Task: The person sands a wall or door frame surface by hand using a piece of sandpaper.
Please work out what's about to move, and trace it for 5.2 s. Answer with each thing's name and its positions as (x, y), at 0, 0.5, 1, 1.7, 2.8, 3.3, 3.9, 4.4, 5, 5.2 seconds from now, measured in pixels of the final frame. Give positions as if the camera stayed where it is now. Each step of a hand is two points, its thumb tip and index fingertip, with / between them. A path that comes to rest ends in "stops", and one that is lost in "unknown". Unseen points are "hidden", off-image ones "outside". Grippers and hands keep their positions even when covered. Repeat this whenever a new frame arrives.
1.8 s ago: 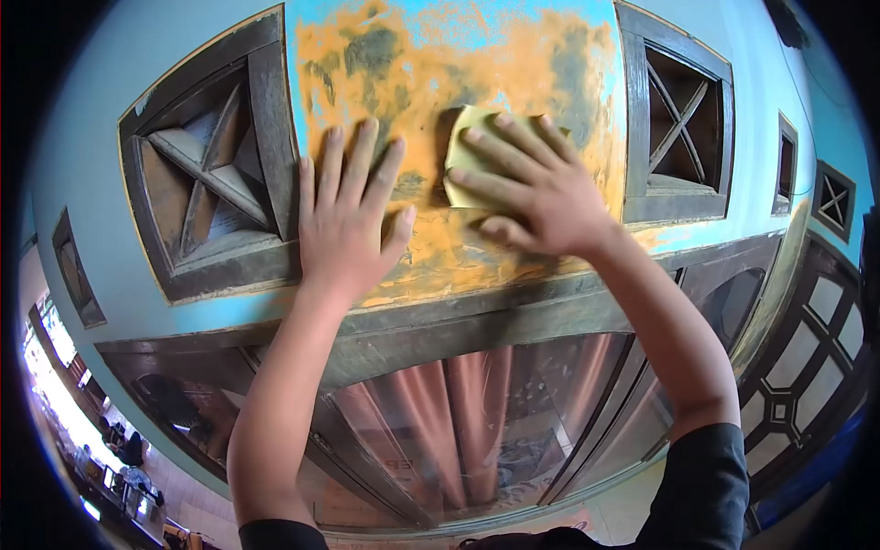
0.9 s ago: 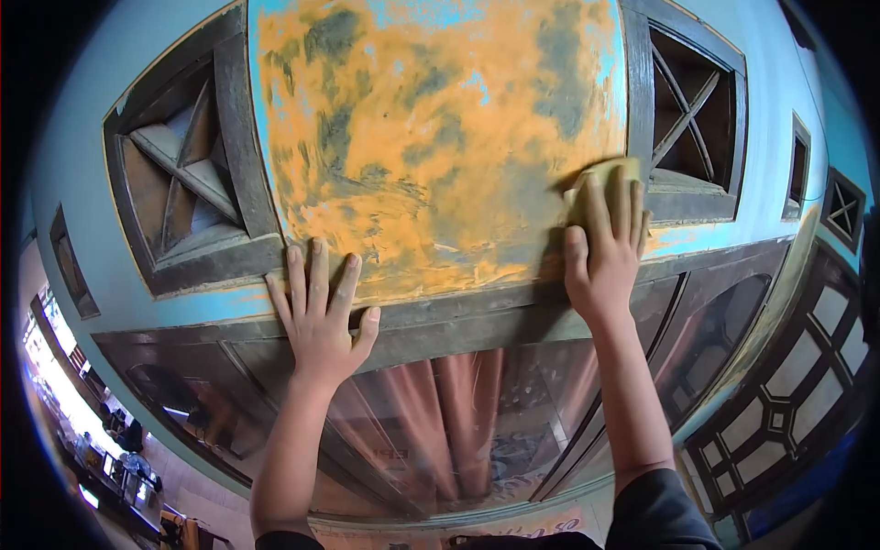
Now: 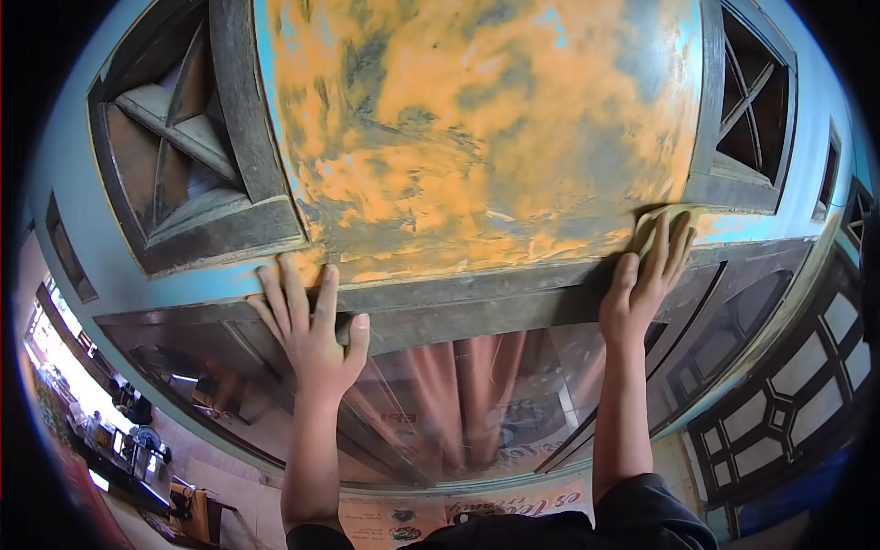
yellow sandpaper sheet: (665, 234) (552, 248) (626, 217) (567, 215) (699, 229) (719, 234) (740, 237) (718, 245) (680, 245) (629, 207)
left hand: (360, 314)/(330, 267) (325, 320)/(291, 274) (335, 322)/(294, 268) (434, 291)/(414, 222) (543, 291)/(542, 225) (611, 291)/(624, 232) unknown
right hand: (613, 255)/(650, 212) (498, 297)/(520, 239) (560, 246)/(602, 195) (520, 276)/(518, 221) (670, 244)/(686, 211) (687, 250)/(706, 218) (710, 251)/(731, 223) (691, 272)/(708, 237) (640, 298)/(657, 248) (603, 283)/(606, 221)

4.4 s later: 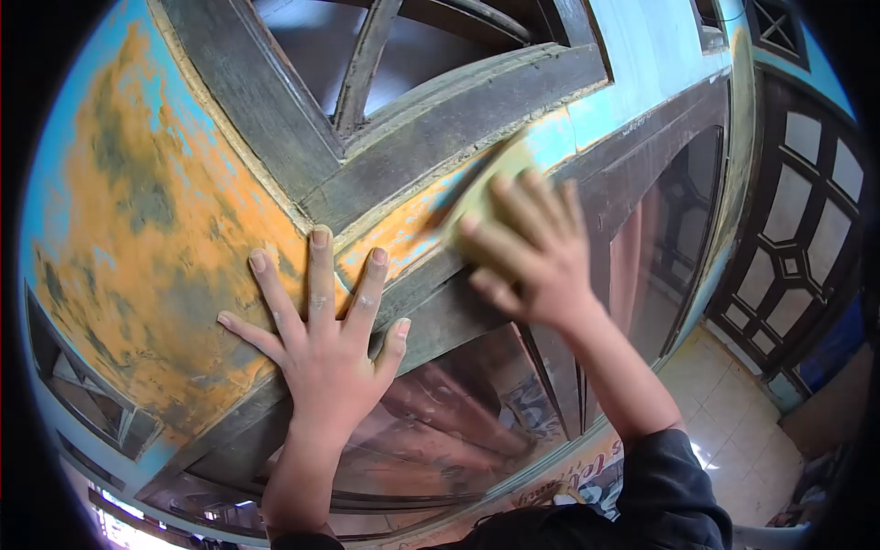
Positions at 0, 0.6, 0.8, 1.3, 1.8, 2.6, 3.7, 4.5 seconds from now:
yellow sandpaper sheet: (502, 203) (404, 265) (273, 299) (129, 320) (112, 308) (126, 308) (124, 329) (109, 340)
left hand: (393, 321)/(379, 252) (226, 320)/(192, 255) (126, 313)/(90, 265) (130, 360)/(100, 309) (135, 346)/(122, 327) (162, 318)/(121, 269) (145, 342)/(131, 322) (137, 345)/(121, 315)
right hand: (476, 267)/(467, 210) (394, 352)/(360, 298) (310, 378)/(251, 336) (175, 347)/(147, 346) (85, 245)/(54, 229) (86, 191)/(59, 171) (110, 271)/(88, 258) (79, 279)/(80, 264)

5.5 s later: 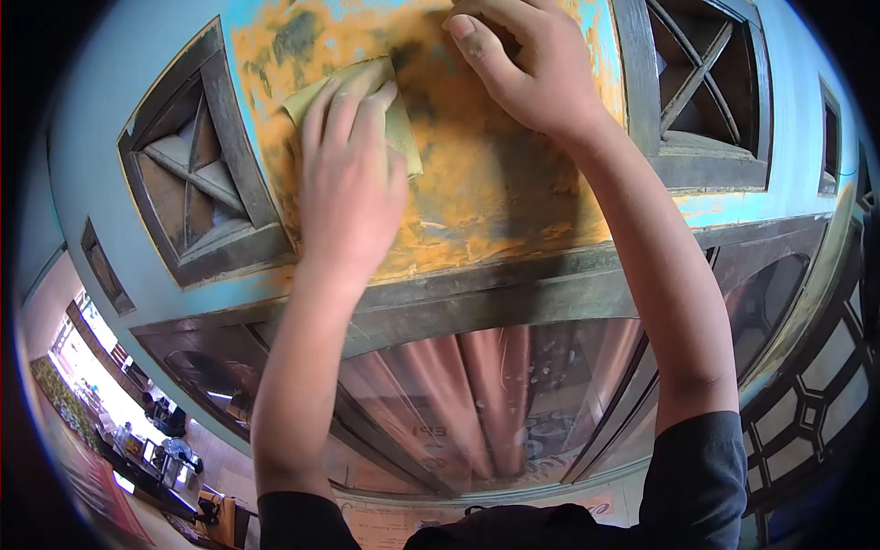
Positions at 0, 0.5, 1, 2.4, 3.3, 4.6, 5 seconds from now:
yellow sandpaper sheet: (355, 121) (247, 10) hidden hidden outside (433, 35) (397, 65)
left hand: (386, 145)/(387, 81) outside outside outside outside (467, 93)/(476, 30) (424, 108)/(448, 49)
right hand: (463, 18)/(463, 10) outside outside outside outside outside outside

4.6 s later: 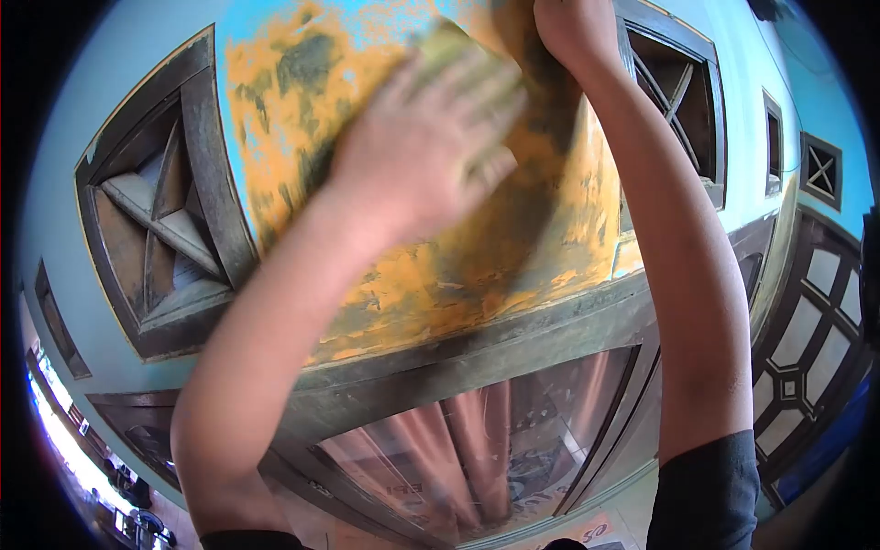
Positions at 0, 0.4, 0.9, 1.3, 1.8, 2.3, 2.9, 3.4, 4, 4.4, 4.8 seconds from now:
yellow sandpaper sheet: (461, 82) (422, 110) (337, 226) (295, 262) (313, 287) (340, 315) (335, 295) (303, 293) (302, 318) (296, 291) (301, 290)
left hand: (492, 147)/(503, 81) (449, 160)/(476, 98) (375, 278)/(383, 205) (351, 295)/(334, 227) (369, 318)/(350, 254) (400, 346)/(368, 292) (404, 325)/(354, 268) (375, 312)/(316, 252) (379, 341)/(306, 287) (380, 323)/(304, 256) (392, 324)/(313, 256)
right hand: outside outside (533, 24)/outside (535, 24)/outside (534, 269)/(543, 210) (533, 312)/(549, 263) (543, 323)/(552, 276) (545, 320)/(561, 271) stops

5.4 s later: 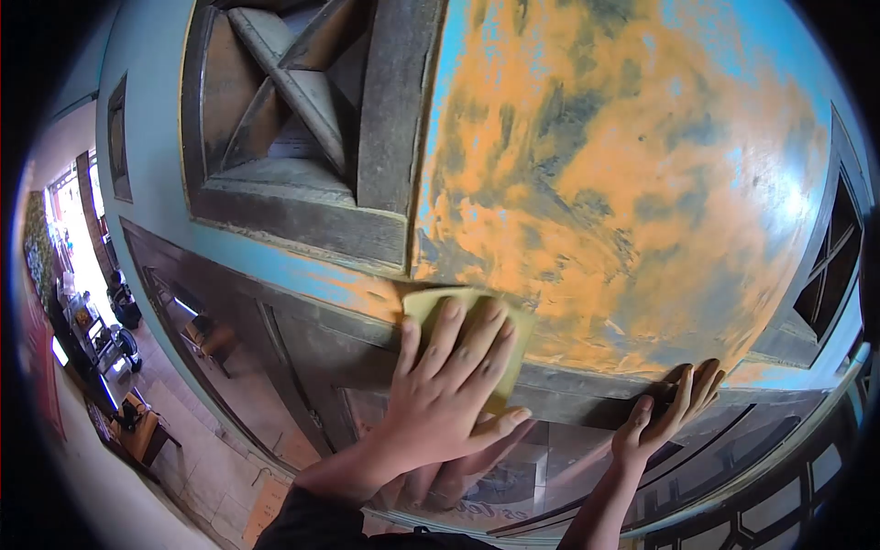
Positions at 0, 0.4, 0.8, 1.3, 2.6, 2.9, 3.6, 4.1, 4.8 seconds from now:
yellow sandpaper sheet: (465, 341) (365, 336) (330, 322) (284, 272) (355, 321) (372, 326) (412, 337) (396, 273) (412, 219)
left hand: (524, 413)/(504, 324) (430, 386)/(375, 305) (397, 369)/(344, 298) (353, 348)/(296, 250) (439, 389)/(372, 294) unknown
right hand: (647, 401)/(691, 361) (644, 401)/(693, 364) (617, 398)/(675, 362) (600, 393)/(662, 361) (585, 399)/(643, 366) (584, 405)/(641, 366) (581, 407)/(633, 368) unknown

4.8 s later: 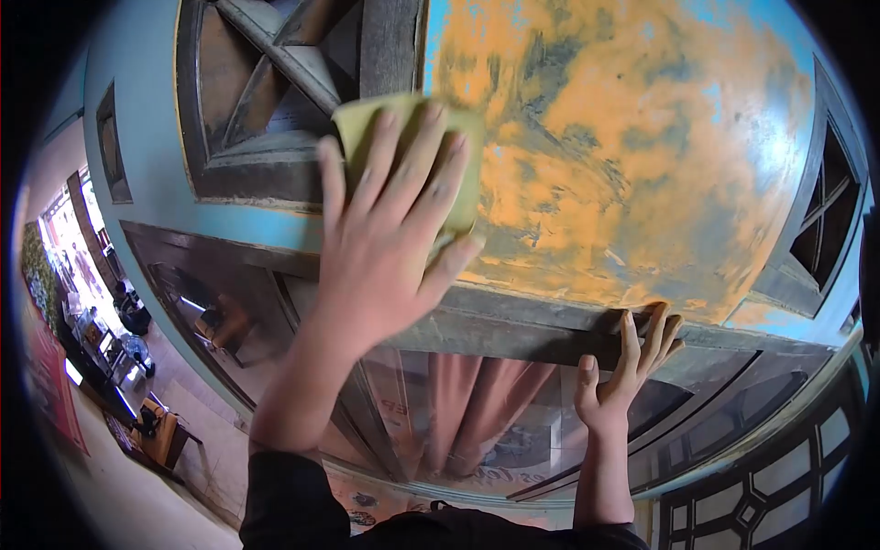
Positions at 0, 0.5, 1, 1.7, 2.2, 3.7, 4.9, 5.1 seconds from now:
yellow sandpaper sheet: (408, 165) (593, 257) (582, 269) (577, 59) (564, 54) (716, 223) hidden hidden
left hand: (467, 239)/(447, 137) (554, 324)/(559, 324) (514, 329)/(510, 329) (411, 222)/(411, 141) (405, 233)/(393, 149) (574, 208)/(599, 137) unknown
right hand: (586, 354)/(629, 310) (629, 420)/(639, 346) (546, 370)/(523, 355) (484, 150)/(492, 42) (497, 154)/(501, 51) (657, 284)/(676, 212) unknown

